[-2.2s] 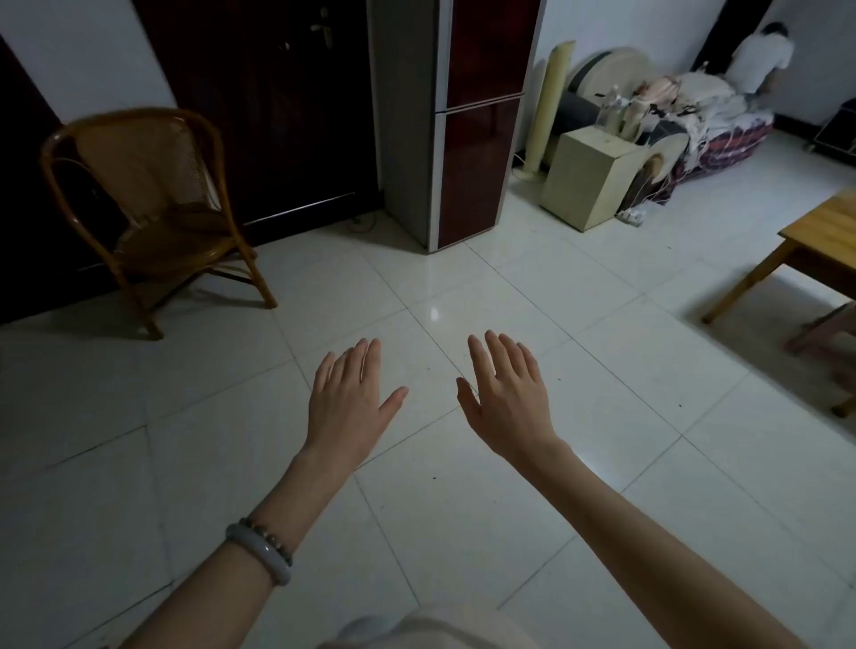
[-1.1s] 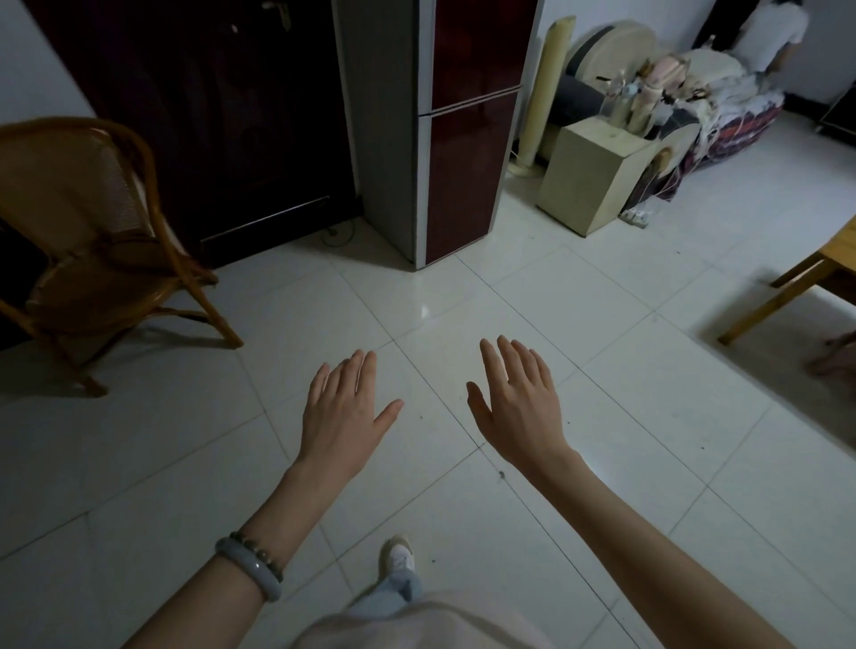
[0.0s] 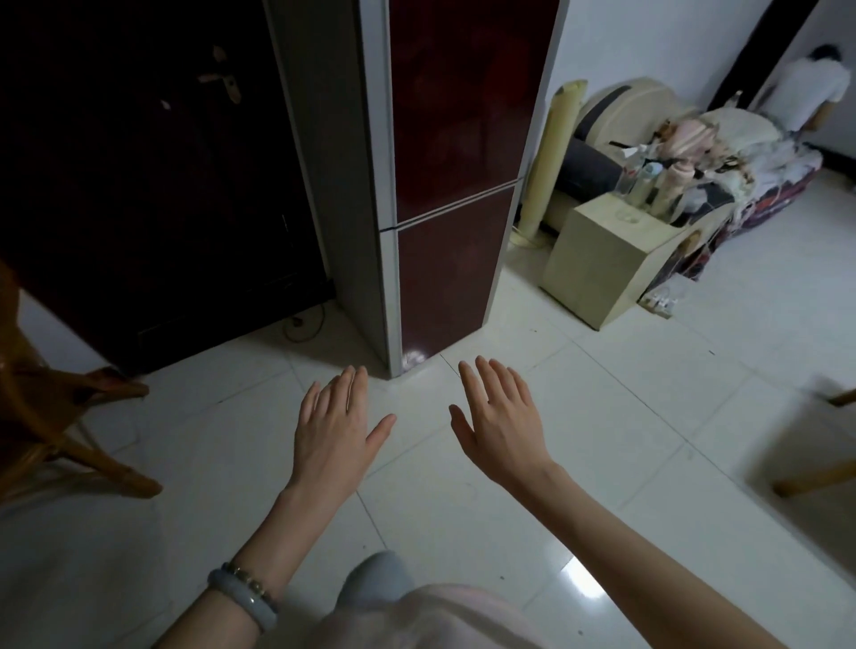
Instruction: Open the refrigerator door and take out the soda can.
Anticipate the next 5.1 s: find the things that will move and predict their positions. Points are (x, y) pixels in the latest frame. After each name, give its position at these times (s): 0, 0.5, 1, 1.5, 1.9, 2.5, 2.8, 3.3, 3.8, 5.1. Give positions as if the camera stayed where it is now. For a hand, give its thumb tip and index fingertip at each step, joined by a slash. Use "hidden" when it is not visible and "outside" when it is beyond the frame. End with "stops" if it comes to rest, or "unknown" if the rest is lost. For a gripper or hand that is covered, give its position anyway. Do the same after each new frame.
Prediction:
dark red upper refrigerator door: (467, 104) (467, 104) (467, 104) (467, 104) (467, 104) outside outside (523, 1) (591, 23) (705, 20)
left hand: (386, 420)/(351, 378) (399, 276)/(372, 250) (389, 185)/(365, 175) (389, 125)/(361, 107) (377, 83)/(351, 58) (378, 65)/(362, 56) (409, 82)/(395, 69) (480, 101)/(469, 86) (593, 125)/(591, 91) (723, 153)/(728, 110)
right hand: (457, 413)/(473, 370) (444, 279)/(454, 248) (417, 184)/(427, 175) (414, 126)/(416, 100) (394, 65)/(371, 27) (405, 70)/(386, 30) (417, 85)/(419, 34) (484, 116)/(494, 61) (580, 138)/(609, 76) (772, 107)/(803, 76)

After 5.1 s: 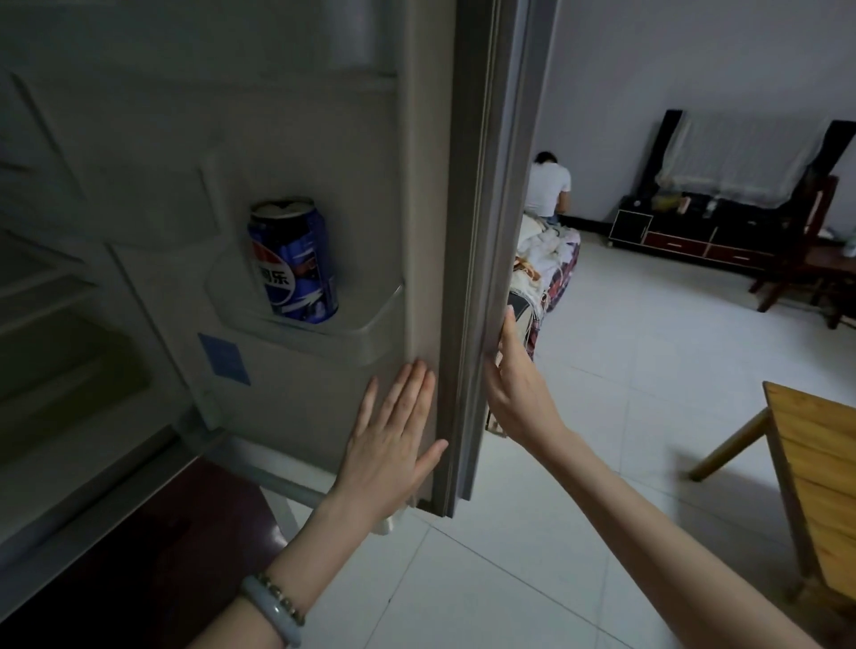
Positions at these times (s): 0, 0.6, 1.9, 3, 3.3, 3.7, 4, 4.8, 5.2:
dark red upper refrigerator door: (328, 241) (328, 222) (286, 186) (300, 190) stops
blue Pepsi soda can: (293, 262) (293, 262) (293, 262) (293, 262) (326, 232) (328, 227) (331, 202) (341, 324) (321, 360)
left hand: (444, 437)/(425, 367) (475, 360)/(457, 303) (470, 282)/(449, 242) (386, 190)/(362, 167) (396, 186)/(363, 173) (399, 183)/(363, 172) (414, 159)/(375, 142) (417, 291)/(370, 263) (434, 317)/(382, 287)
right hand: (486, 349)/(507, 299) (495, 301)/(503, 256) (465, 263)/(461, 229) (417, 192)/(409, 149) (400, 189)/(384, 170) (411, 190)/(384, 170) (425, 174)/(394, 137) (439, 298)/(404, 258) (455, 319)/(411, 288)

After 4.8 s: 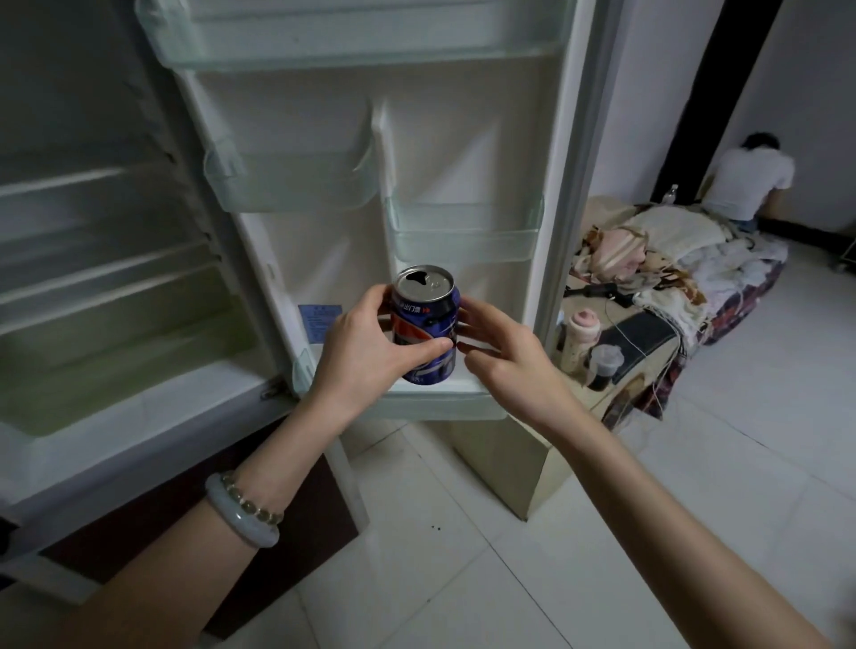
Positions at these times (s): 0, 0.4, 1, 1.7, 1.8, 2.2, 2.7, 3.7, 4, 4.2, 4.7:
dark red upper refrigerator door: (388, 187) (388, 187) (388, 187) (388, 187) (388, 187) (400, 192) (404, 195) (391, 280) (356, 333) (306, 340) (88, 320)
blue Pepsi soda can: (425, 325) (433, 357) (561, 399) (599, 380) (597, 374) (581, 364) (568, 374) (581, 496) (522, 610) outside outside
left hand: (449, 343)/(406, 295) (466, 378)/(416, 326) (627, 409)/(539, 374) (671, 390)/(577, 354) (670, 382)/(572, 349) (643, 372)/(557, 341) (636, 381)/(541, 354) (649, 508)/(568, 476) (583, 617)/(513, 602) outside outside
right hand: (469, 361)/(440, 299) (493, 387)/(449, 333) (628, 404)/(564, 365) (651, 350)/(615, 295) (642, 318)/(617, 259) (593, 285)/(592, 232) (574, 277)/(585, 221) (594, 409)/(566, 359) (526, 469)/(497, 450) (462, 529)/(406, 530) outside

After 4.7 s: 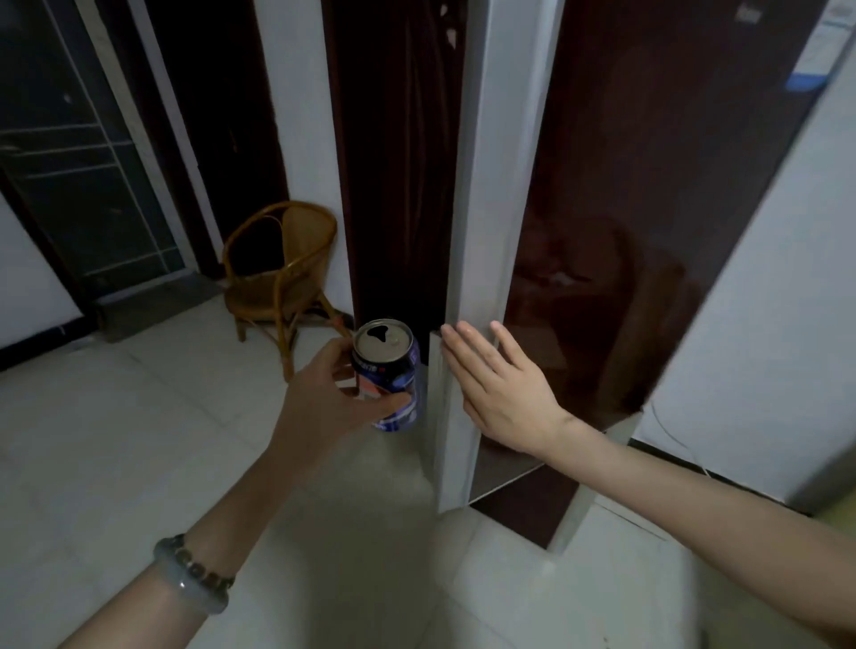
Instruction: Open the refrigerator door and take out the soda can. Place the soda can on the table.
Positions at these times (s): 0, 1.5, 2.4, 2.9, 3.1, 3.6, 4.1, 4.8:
dark red upper refrigerator door: (609, 234) (505, 164) (474, 186) (474, 186) (474, 186) (474, 186) hidden hidden
blue Pepsi soda can: (387, 375) (386, 218) (404, 214) (381, 247) (360, 271) (238, 344) (58, 484) outside
left hand: (405, 401)/(374, 344) (390, 231)/(386, 208) (393, 224)/(413, 206) (363, 256)/(395, 240) (343, 281)/(371, 262) (225, 351)/(244, 338) (69, 468)/(39, 502) unknown
right hand: (470, 384)/(450, 335) (438, 236)/(436, 204) (405, 259)/(413, 250) (366, 298)/(380, 285) (335, 321)/(356, 311) (205, 403)/(238, 391) (38, 508)/(82, 514) outside

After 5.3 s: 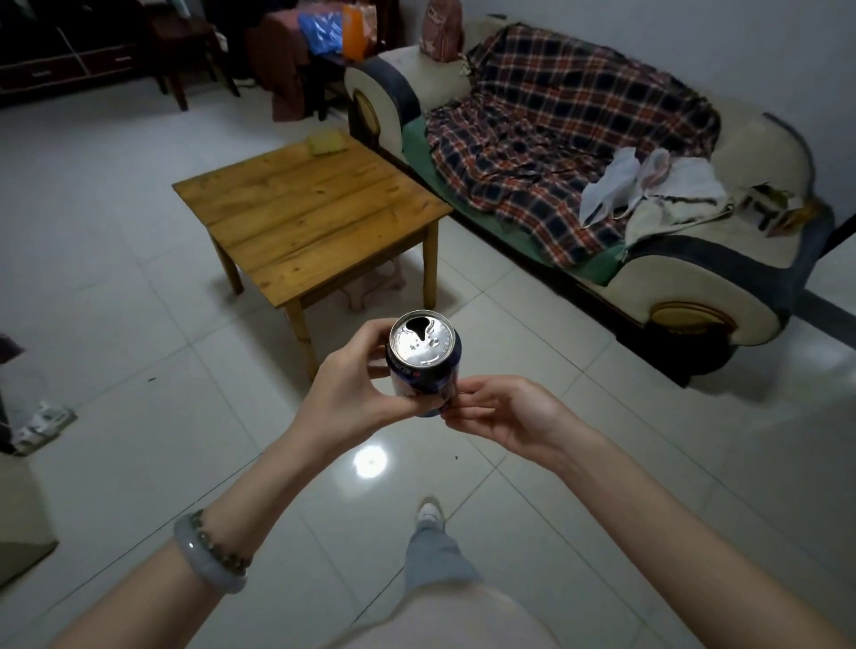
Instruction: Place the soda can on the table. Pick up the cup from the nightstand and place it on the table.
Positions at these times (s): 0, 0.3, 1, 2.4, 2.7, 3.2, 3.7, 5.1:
blue Pepsi soda can: (424, 361) (430, 221) (379, 110) (315, 144) (313, 174) (315, 184) (315, 185) hidden
left hand: (447, 408)/(420, 324) (448, 258)/(422, 199) (390, 134)/(371, 101) (328, 155)/(307, 144) (326, 182)/(305, 174) (326, 193)/(307, 184) (325, 193)/(296, 182) (179, 292)/(117, 296)
right hand: (470, 409)/(439, 397) (460, 278)/(435, 273) (405, 160)/(385, 156) (332, 156)/(328, 165) (338, 188)/(326, 193) (335, 193)/(322, 192) (337, 185)/(327, 190) (161, 242)/(119, 248)

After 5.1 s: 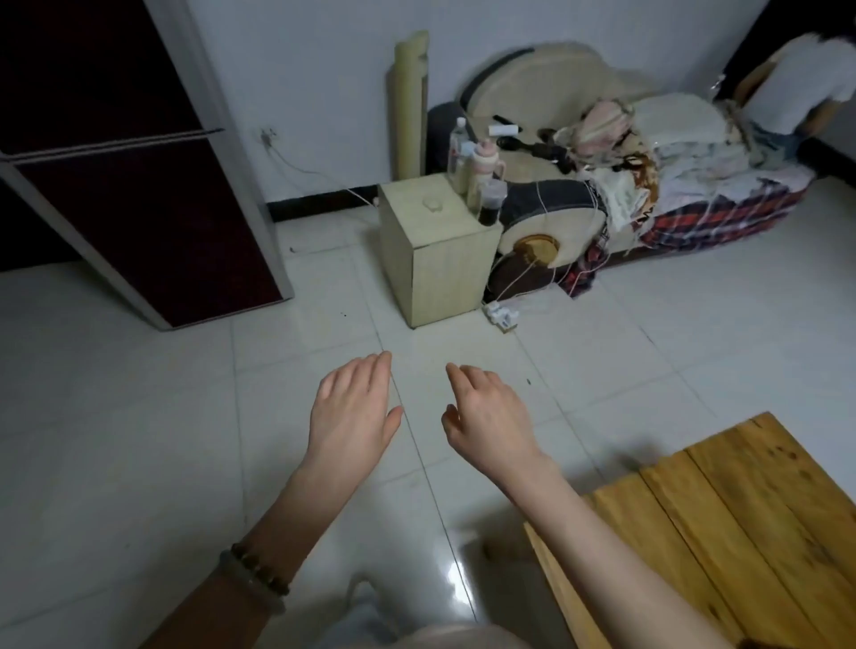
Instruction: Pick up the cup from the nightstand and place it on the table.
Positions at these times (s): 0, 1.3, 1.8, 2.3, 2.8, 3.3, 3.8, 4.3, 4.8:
small clear plastic cup: (433, 205) (433, 205) (433, 205) (433, 205) (433, 205) (433, 205) (436, 208) (437, 193) (432, 132)
left hand: (393, 422)/(377, 366) (287, 183)/(275, 147) (284, 119)/(287, 89) (332, 113)/(344, 93) (394, 106)/(407, 94) (418, 164)/(431, 157) (426, 203)/(440, 194) (429, 185)/(439, 179) (418, 123)/(433, 114)
right hand: (453, 407)/(450, 366) (301, 152)/(303, 130) (301, 96)/(310, 81) (351, 102)/(367, 92) (408, 116)/(425, 111) (432, 180)/(450, 178) (435, 201)/(448, 204) (432, 188)/(446, 189) (420, 123)/(438, 123)

